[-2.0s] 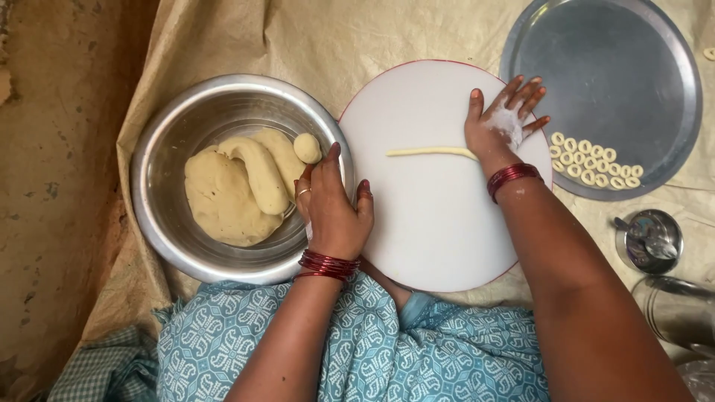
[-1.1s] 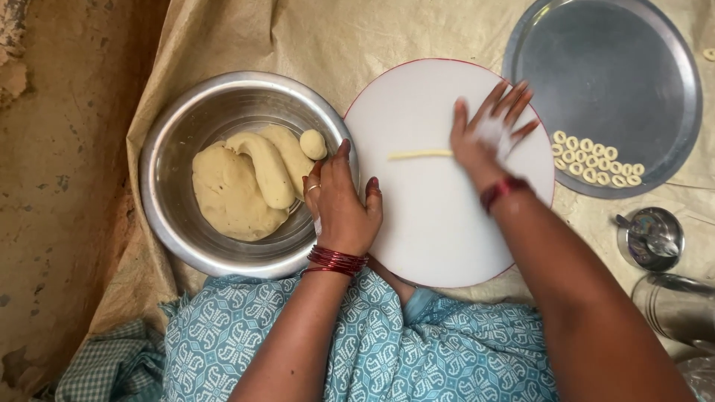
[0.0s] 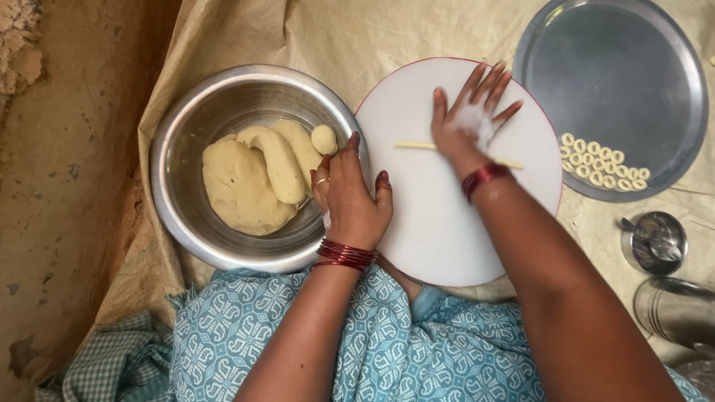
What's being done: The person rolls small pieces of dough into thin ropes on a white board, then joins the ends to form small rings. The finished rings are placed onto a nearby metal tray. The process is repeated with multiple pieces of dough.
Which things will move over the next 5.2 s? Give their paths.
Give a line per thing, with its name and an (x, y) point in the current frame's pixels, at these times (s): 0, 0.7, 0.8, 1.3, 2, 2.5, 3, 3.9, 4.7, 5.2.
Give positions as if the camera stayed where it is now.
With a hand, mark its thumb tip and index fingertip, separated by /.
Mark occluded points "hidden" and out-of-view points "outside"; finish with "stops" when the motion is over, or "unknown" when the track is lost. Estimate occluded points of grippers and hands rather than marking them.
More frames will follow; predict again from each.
long thin dough rope: (459, 152) (451, 213) (452, 210) (464, 146) (453, 203) (463, 156) (449, 203) (451, 188) (454, 146) (440, 201)
left hand: (382, 181)/(352, 135) (380, 159)/(351, 123) (378, 156)/(348, 122) (312, 132)/(285, 111) (326, 130)/(296, 107) (331, 136)/(300, 113) (331, 132)/(300, 109) (336, 140)/(305, 111) (335, 139)/(301, 114) (326, 136)/(292, 107)
right hand: (433, 92)/(484, 63) (400, 240)/(415, 194) (388, 225)/(410, 179) (403, 86)/(445, 52) (375, 193)/(398, 151) (398, 93)/(439, 61) (422, 210)/(448, 171) (417, 176)/(450, 138) (484, 92)/(539, 65) (448, 213)/(472, 176)

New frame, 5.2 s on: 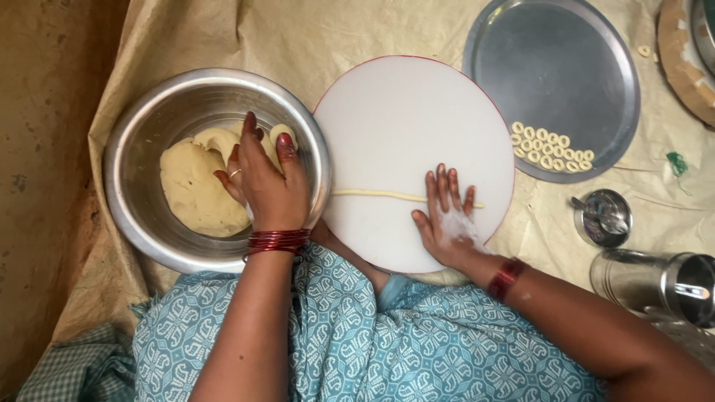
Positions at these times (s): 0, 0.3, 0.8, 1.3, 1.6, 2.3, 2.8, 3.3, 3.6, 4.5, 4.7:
long thin dough rope: (407, 197) (410, 192) (412, 161) (412, 203) (424, 154) (422, 179) (432, 141) (438, 157) (433, 191) (440, 146) (438, 179)
left hand: (282, 137)/(248, 111) (290, 143)/(254, 119) (289, 144)/(254, 122) (291, 142)/(253, 117) (290, 142)/(252, 118) (294, 136)/(257, 114) (295, 140)/(259, 116) (298, 137)/(262, 114) (303, 136)/(267, 113) stops
right hand: (415, 208)/(435, 171) (438, 174)/(470, 145) (448, 125)/(477, 91) (442, 193)/(470, 158) (482, 82)/(517, 63) (461, 196)/(479, 160) (478, 96)/(515, 66) (445, 140)/(458, 103) (439, 204)/(456, 165) (388, 121)/(410, 78) (393, 203)/(407, 157)

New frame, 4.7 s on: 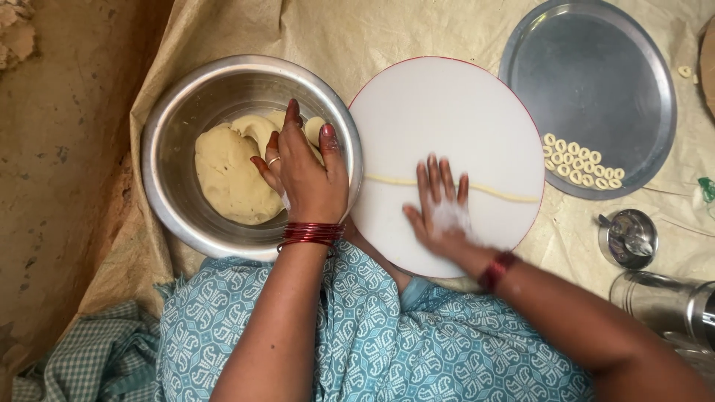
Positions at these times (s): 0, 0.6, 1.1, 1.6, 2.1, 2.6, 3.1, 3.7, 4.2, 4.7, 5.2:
long thin dough rope: (450, 185) (461, 139) (459, 148) (446, 191) (462, 151) (460, 147) (455, 151) (461, 181) (459, 187) (471, 188) (463, 189)
small dough piece: hidden hidden hidden hidden hidden hidden hidden hidden hidden (395, 207) (425, 221)
left hand: (329, 129)/(295, 102) (331, 135)/(293, 108) (332, 138)/(295, 111) (331, 131)/(296, 102) (330, 138)/(293, 112) (333, 136)/(295, 110) (368, 169)/(366, 146) (400, 203)/(403, 176) (399, 201)/(400, 195) (397, 188)/(401, 190) (419, 227)/(421, 214)
right hand: (403, 205)/(421, 161) (420, 73)/(461, 53) (373, 104)/(395, 67) (376, 217)/(384, 177) (392, 64)/(425, 38) (404, 123)/(410, 113) (400, 144)/(406, 117) (414, 192)/(411, 181) (410, 203)/(406, 192) (448, 201)/(442, 189) (430, 245)/(441, 223)

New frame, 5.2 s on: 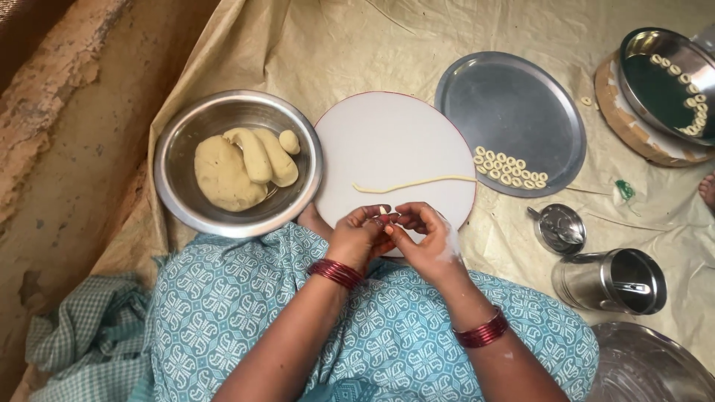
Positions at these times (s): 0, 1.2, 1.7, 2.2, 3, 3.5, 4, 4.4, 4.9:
small dough piece: (387, 213) hidden hidden (389, 232) (388, 219) (397, 221) stops
left hand: (383, 219)/(386, 210) (327, 207)/(381, 183) (339, 203)/(397, 192) (335, 206)/(396, 195) (358, 201)/(385, 188) (379, 215)/(384, 205) (379, 215)/(384, 207) (389, 219)/(395, 209) (389, 229)/(394, 218)
right hand: (390, 230)/(398, 213) (353, 223)/(376, 174) (359, 236)/(378, 185) (378, 215)/(407, 172) (394, 236)/(401, 229) (404, 233)/(404, 218) (410, 229)/(410, 212) (412, 225)/(411, 210) (409, 230)/(405, 215)

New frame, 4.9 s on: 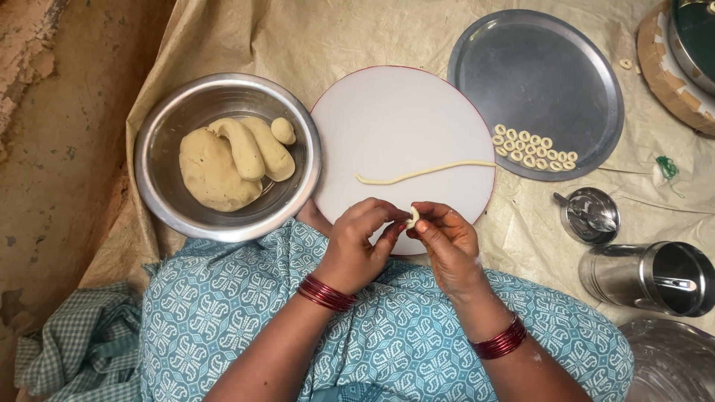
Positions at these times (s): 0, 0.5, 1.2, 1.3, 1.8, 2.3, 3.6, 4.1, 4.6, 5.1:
small dough piece: (413, 219) (409, 223) (409, 218) (407, 220) (408, 220) (408, 217) hidden hidden (438, 204) (438, 204)
left hand: (399, 228)/(404, 216) (401, 232)/(407, 212) (404, 226)/(402, 202) (404, 230)/(405, 212) (392, 216)/(397, 229) (392, 217)/(400, 216) (369, 203)/(368, 183) (330, 187)/(323, 154) (287, 143)/(237, 114) (295, 143)/(245, 113)
right hand: (422, 225)/(417, 208) (416, 230)/(417, 207) (414, 228)/(420, 199) (414, 229)/(419, 199) (418, 224)/(423, 195) (419, 219)/(426, 192) (410, 203)/(398, 174) (415, 188)/(427, 161) (356, 140)/(394, 109) (361, 184)/(373, 147)

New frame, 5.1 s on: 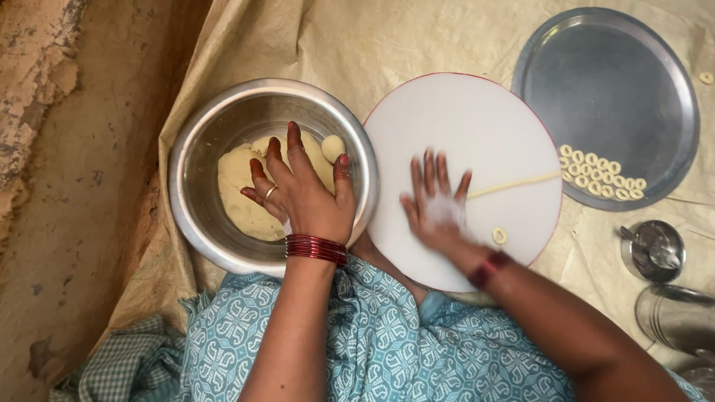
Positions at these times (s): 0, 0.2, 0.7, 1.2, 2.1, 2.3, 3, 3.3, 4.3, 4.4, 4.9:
long thin dough rope: (486, 191) (485, 203) (475, 153) (482, 202) (478, 195) (476, 210) (470, 204) (470, 203) (506, 203) stops
left hand: (345, 161)/(291, 125) (353, 162)/(301, 123) (351, 163)/(299, 127) (354, 162)/(305, 123) (353, 160)/(310, 123) (364, 175)/(346, 151) (404, 215)/(400, 217) (409, 217)/(407, 212) (429, 204)/(431, 196) (431, 206)/(434, 197) (443, 222)/(452, 207)
right hand: (401, 196)/(416, 155) (399, 220)/(417, 176) (411, 62)/(441, 33) (402, 239)/(409, 194) (399, 204)/(413, 161) (488, 212)/(494, 178) (436, 253)/(427, 213) (436, 249)/(421, 211) (445, 237)/(446, 225) (446, 232)/(449, 221) (456, 223)/(453, 208)

